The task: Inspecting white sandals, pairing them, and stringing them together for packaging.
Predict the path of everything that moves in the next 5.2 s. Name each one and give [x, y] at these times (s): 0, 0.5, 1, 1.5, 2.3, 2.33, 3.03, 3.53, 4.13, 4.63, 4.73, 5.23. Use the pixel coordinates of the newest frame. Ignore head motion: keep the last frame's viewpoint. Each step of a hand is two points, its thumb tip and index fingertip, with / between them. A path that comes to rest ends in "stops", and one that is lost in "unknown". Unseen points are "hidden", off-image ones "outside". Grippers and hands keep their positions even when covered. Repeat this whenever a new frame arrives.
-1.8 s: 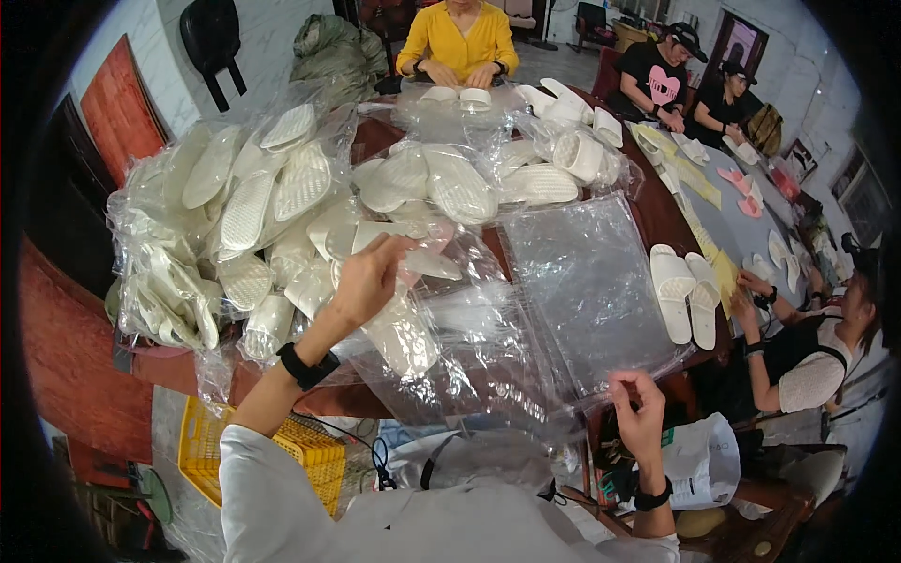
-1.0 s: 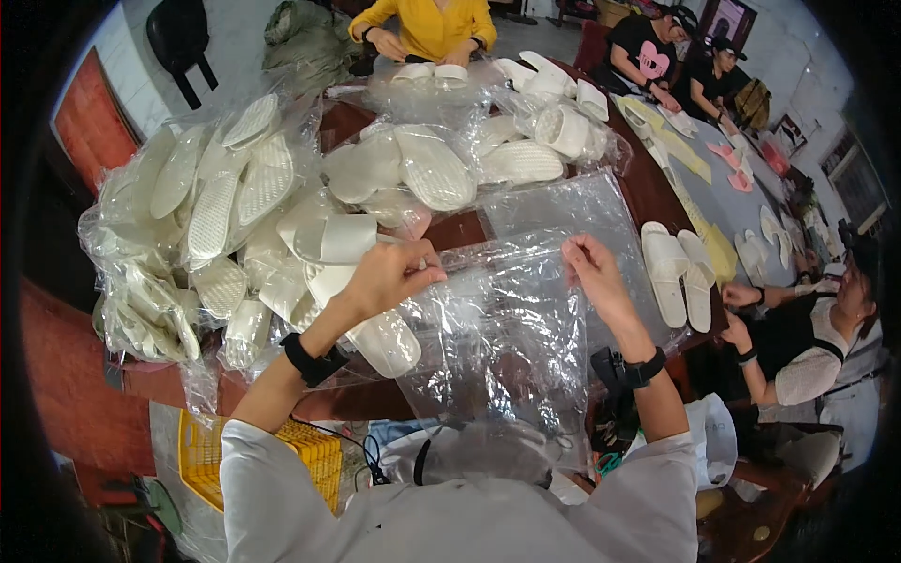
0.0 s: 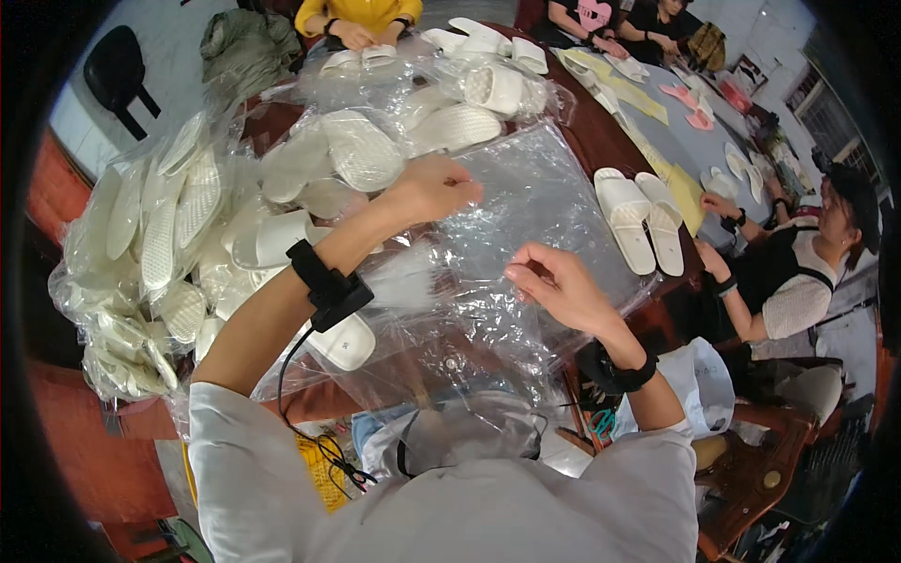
clear plastic bag: [458, 303] [461, 294] [514, 277] [530, 260] [535, 242] stops
white sandal: [324, 327] [324, 327] [324, 327] [324, 327] [324, 327] [324, 327] [324, 327] [324, 327] [324, 327] [319, 335] [316, 351] [352, 356]
white sandal: [289, 241] [289, 241] [289, 241] [289, 241] [289, 241] [289, 241] [289, 241] [289, 241] [289, 241] [292, 249] [300, 257] [377, 310]
left hand: [479, 189]/[468, 192] [441, 155]/[442, 163] [452, 141]/[443, 128] [420, 269]/[402, 256] [469, 250]/[443, 212] [482, 258]/[455, 208] [500, 302]/[486, 237] [302, 287]/[288, 268] [298, 283]/[262, 266] [299, 297]/[261, 264] [294, 311]/[258, 272] [336, 324]/[326, 300]
right hand: [513, 271]/[520, 277] [566, 357]/[561, 351] [625, 329]/[623, 339] [654, 291]/[650, 301] [640, 270]/[642, 280] [639, 270]/[641, 280] [640, 273]/[647, 279] [624, 281]/[631, 270] [357, 287]/[360, 261] [311, 264]/[317, 254] [319, 282]/[328, 274] [418, 326]/[414, 315]

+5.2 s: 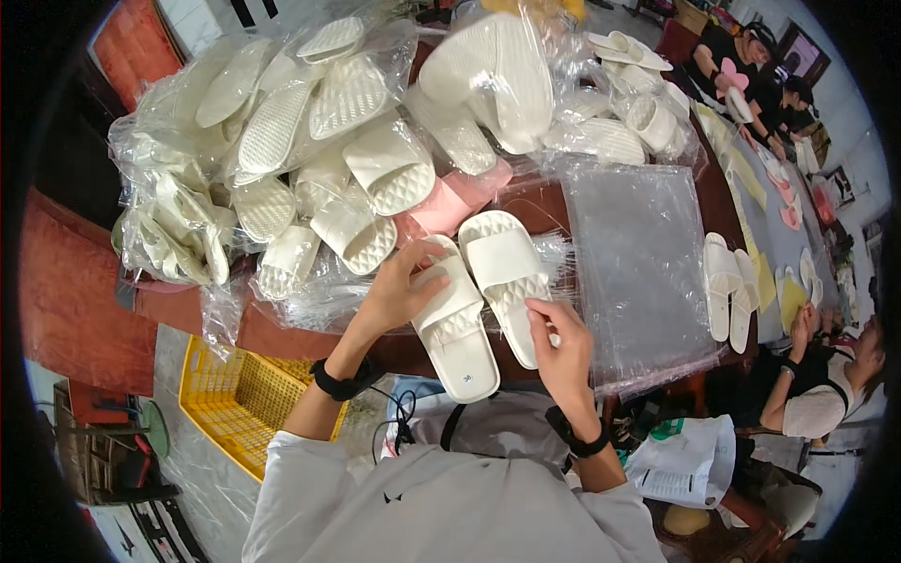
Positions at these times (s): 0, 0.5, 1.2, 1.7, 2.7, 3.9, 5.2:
white sandal: [453, 321] [452, 319] [449, 316] [478, 329] [721, 239] [722, 247] [722, 247]
white sandal: [510, 286] [512, 282] [511, 280] [552, 285] [749, 261] [755, 268] [755, 268]
clear plastic bag: [472, 148] [472, 148] [472, 148] [472, 148] [472, 148] [502, 113] [487, 239]
white sandal: [453, 132] [453, 132] [453, 132] [453, 132] [453, 132] [470, 115] [485, 290]
white sandal: hidden [498, 99] [498, 99] [498, 99] [498, 99] [501, 96] [427, 261]
left hand: [443, 282]/[440, 254] [439, 282]/[438, 257] [433, 285]/[429, 262] [377, 252]/[381, 244] [579, 379]/[600, 349] [517, 125]/[525, 131] [398, 179]/[422, 182]
right hand: [532, 314]/[532, 302] [499, 349]/[515, 342] [480, 318]/[500, 292] [503, 336]/[523, 321] [749, 239]/[752, 245] [585, 312]/[585, 300] [529, 325]/[530, 302]

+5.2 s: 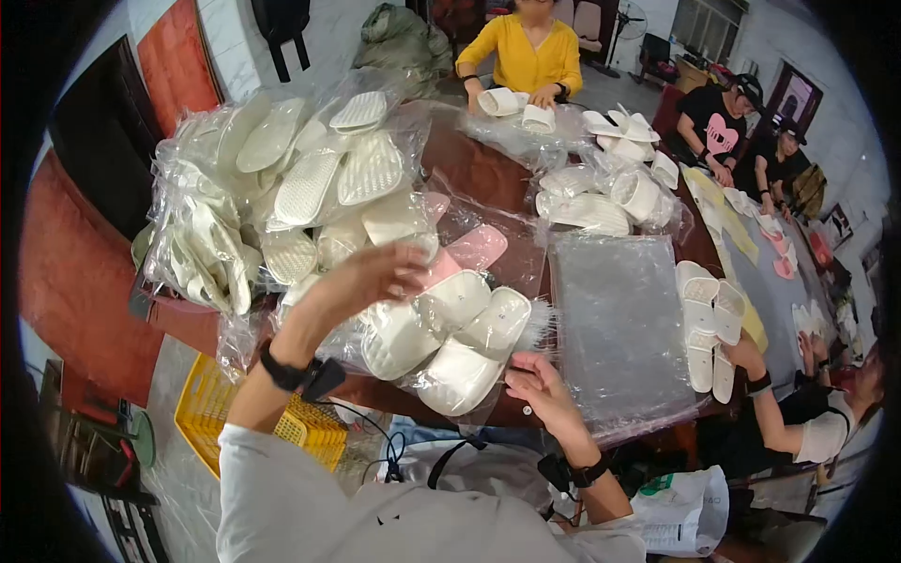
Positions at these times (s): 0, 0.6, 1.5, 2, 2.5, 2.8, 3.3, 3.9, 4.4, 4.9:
clear plastic bag: [465, 296] [459, 299] [443, 223] [385, 137] [280, 170] [448, 270] [572, 359] [585, 364] [608, 368] [617, 347]
white sandal: [476, 349] [473, 360] [431, 283] [422, 250] [435, 267] stops
white sandal: [425, 321] [417, 323] [477, 220] [447, 209] [475, 241] stops
left hand: [402, 247]/[422, 250] [384, 378]/[393, 383] [418, 168]/[422, 184] [341, 19]/[341, 18] unknown
right hand: [510, 377]/[513, 358] [497, 367]/[495, 367] [479, 388]/[480, 372] [480, 391]/[479, 376] [508, 382]/[511, 363] [585, 379]/[595, 345] [655, 401]/[653, 398] [675, 396]/[678, 389] [692, 409]/[691, 409] [699, 386]/[696, 387]

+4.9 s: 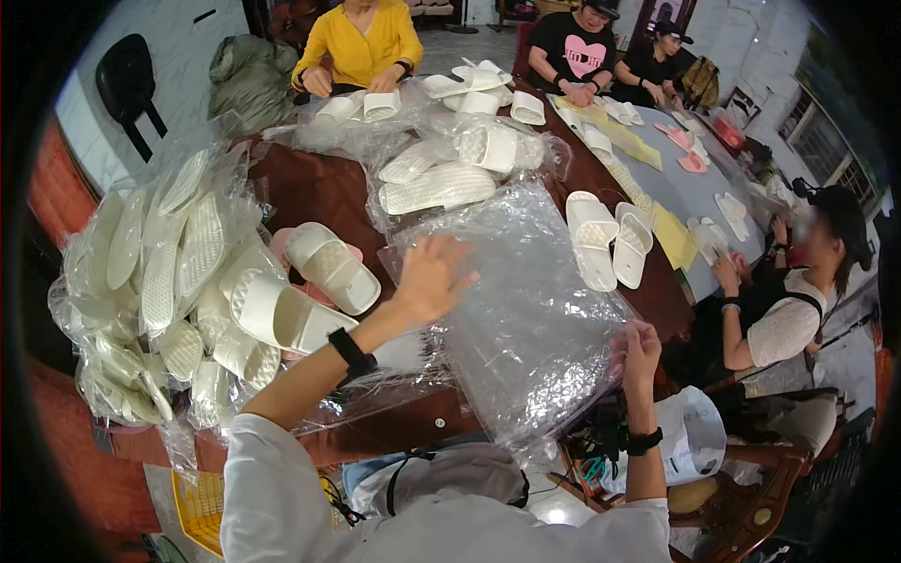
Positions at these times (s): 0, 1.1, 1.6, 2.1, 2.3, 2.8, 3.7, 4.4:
white sandal: [289, 314] [300, 323] [297, 317] [302, 313] [296, 314] [302, 315] [349, 391] [347, 391]
white sandal: [332, 266] [332, 266] [332, 266] [332, 266] [332, 266] [334, 265] [400, 360] [389, 365]
left hand: [469, 276]/[463, 245] [306, 330]/[280, 284] [295, 348]/[242, 323] [319, 362]/[301, 347] [320, 357]/[311, 343] [313, 346]/[318, 334] [345, 421]/[350, 408] [345, 424]/[331, 410]
right hand: [632, 325]/[631, 326] [636, 350]/[656, 341] [487, 424]/[493, 404] [360, 362]/[370, 330] [365, 321]/[385, 292] [367, 290]/[385, 279] [451, 405]/[459, 389] [430, 431]/[432, 410]

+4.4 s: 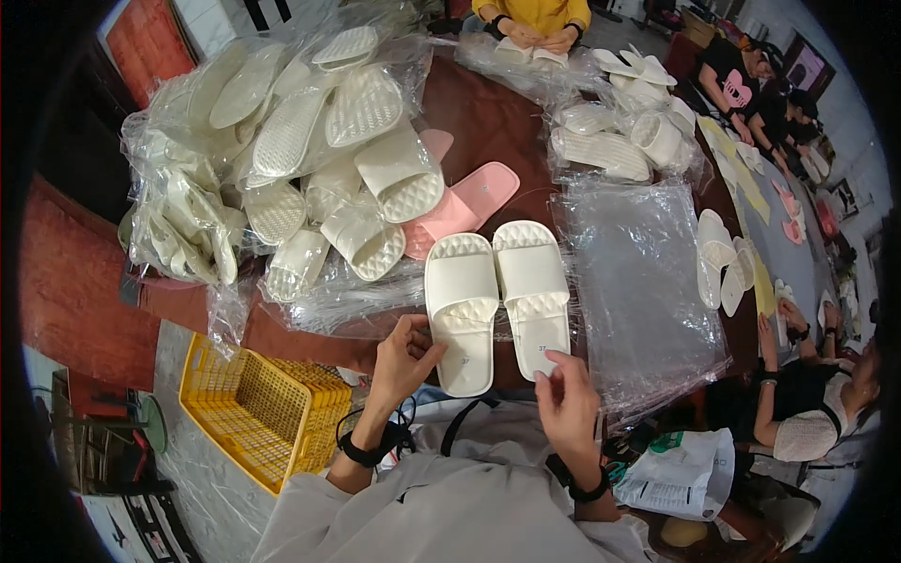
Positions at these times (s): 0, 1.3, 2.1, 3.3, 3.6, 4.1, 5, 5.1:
thin white plastic string tie: hidden [471, 342] [480, 357] [507, 364] stops
left hand: [443, 343]/[431, 325] [463, 347]/[459, 338] [477, 367]/[479, 349] [498, 370]/[502, 359] [490, 367]/[493, 359] [492, 370]/[497, 361] stops
right hand: [538, 377]/[550, 356] [482, 349]/[486, 342] [490, 362]/[489, 354] [516, 365]/[517, 358] stops

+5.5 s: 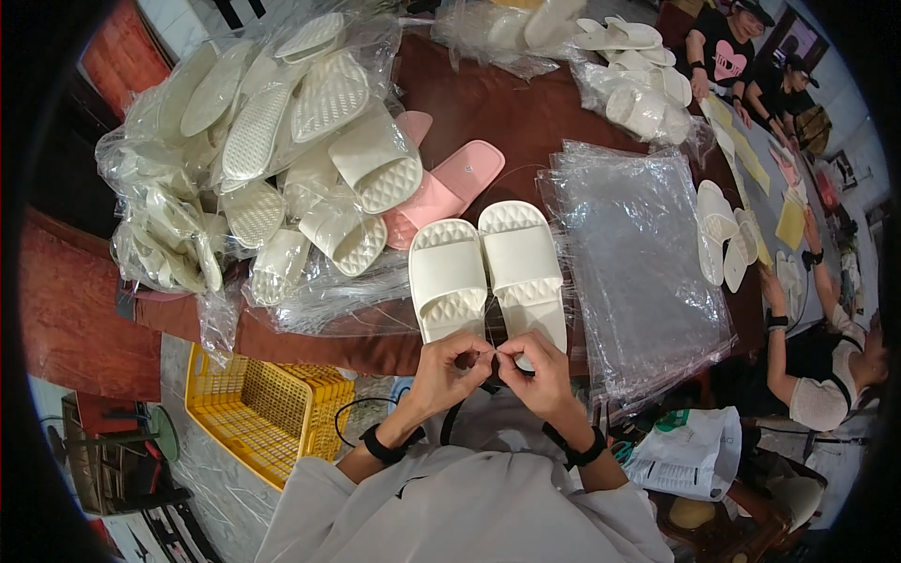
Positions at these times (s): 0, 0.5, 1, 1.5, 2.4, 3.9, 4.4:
thin white plastic string tie: [496, 350] [493, 350] [492, 349] [494, 349] [492, 346] [490, 361] [513, 424]
left hand: [486, 359]/[488, 355] [485, 358]/[484, 359] [484, 357]/[485, 355] [482, 358]/[488, 355] [484, 353]/[488, 353] [450, 355]/[454, 343] [503, 417]/[520, 388]
right hand: [502, 357]/[506, 348] [499, 357]/[506, 349] [499, 354]/[501, 347] [500, 353]/[501, 349] [499, 346]/[500, 337] [526, 371]/[533, 365] [523, 434]/[530, 428]

